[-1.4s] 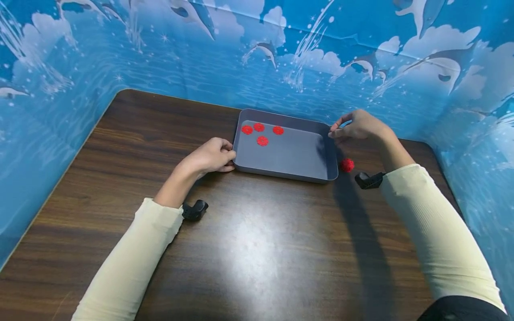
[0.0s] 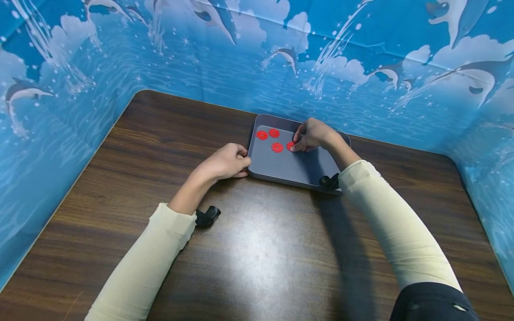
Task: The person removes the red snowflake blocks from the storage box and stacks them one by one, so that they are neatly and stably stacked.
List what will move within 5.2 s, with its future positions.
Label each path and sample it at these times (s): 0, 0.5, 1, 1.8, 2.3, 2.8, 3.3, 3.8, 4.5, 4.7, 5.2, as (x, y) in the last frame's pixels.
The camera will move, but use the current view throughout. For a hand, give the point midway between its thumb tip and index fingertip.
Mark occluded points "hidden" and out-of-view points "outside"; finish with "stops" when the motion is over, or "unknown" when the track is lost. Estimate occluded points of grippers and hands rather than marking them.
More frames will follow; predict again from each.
red snowflake block: (292, 146) (294, 145) (314, 143) (363, 158) (369, 172) stops
right hand: (287, 146) (290, 144) (311, 141) (361, 156) (367, 169) (367, 170) (360, 156) (337, 137) (291, 140) (279, 144) (271, 146)

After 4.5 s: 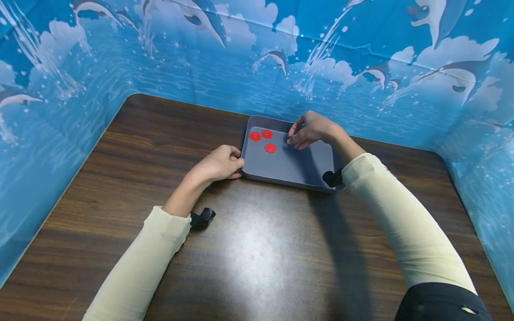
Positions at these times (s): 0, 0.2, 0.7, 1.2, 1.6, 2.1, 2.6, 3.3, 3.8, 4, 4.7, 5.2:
red snowflake block: (271, 148) (271, 148) (269, 147) (269, 147) (273, 145) (296, 140) (327, 139) (361, 159) (358, 169) stops
right hand: (283, 140) (272, 144) (264, 147) (265, 147) (269, 145) (290, 139) (320, 138) (357, 157) (355, 167) (357, 169) (355, 164) (337, 145)

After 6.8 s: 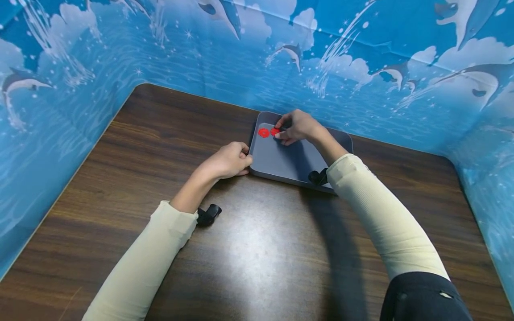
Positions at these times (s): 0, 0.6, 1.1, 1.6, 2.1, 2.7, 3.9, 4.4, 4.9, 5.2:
red snowflake block: (275, 132) (277, 139) (281, 139) (298, 135) (323, 144) (317, 153) (359, 149) (372, 167) (369, 174) (369, 173)
right hand: (269, 134) (273, 139) (278, 137) (294, 132) (322, 136) (311, 151) (353, 146) (371, 164) stops

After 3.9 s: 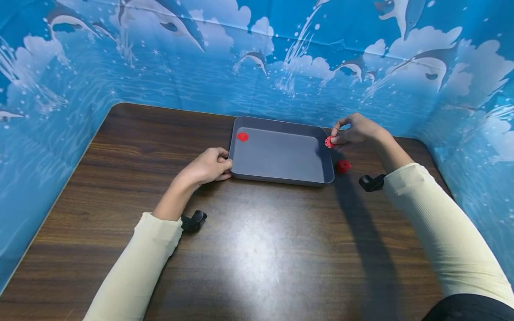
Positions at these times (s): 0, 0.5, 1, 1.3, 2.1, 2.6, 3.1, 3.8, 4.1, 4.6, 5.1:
red snowflake block: (330, 142) (345, 158) (343, 164) stops
red snowflake block: (243, 136) (243, 136) (243, 136) (243, 136) (243, 136) (243, 136) (243, 136) (241, 142) (242, 141) (246, 140) (264, 137)
right hand: (325, 139) (344, 155) (345, 160) (343, 157) (311, 138) (282, 132) (249, 136) (236, 142) (237, 143) (241, 139) (260, 135)

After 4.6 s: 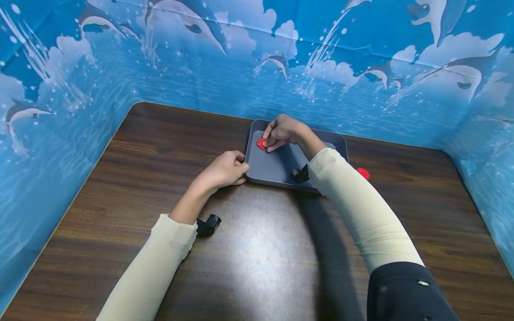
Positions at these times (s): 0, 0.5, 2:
red snowflake block: (262, 144) (281, 141) (365, 168)
right hand: (258, 142) (277, 139) (363, 165)

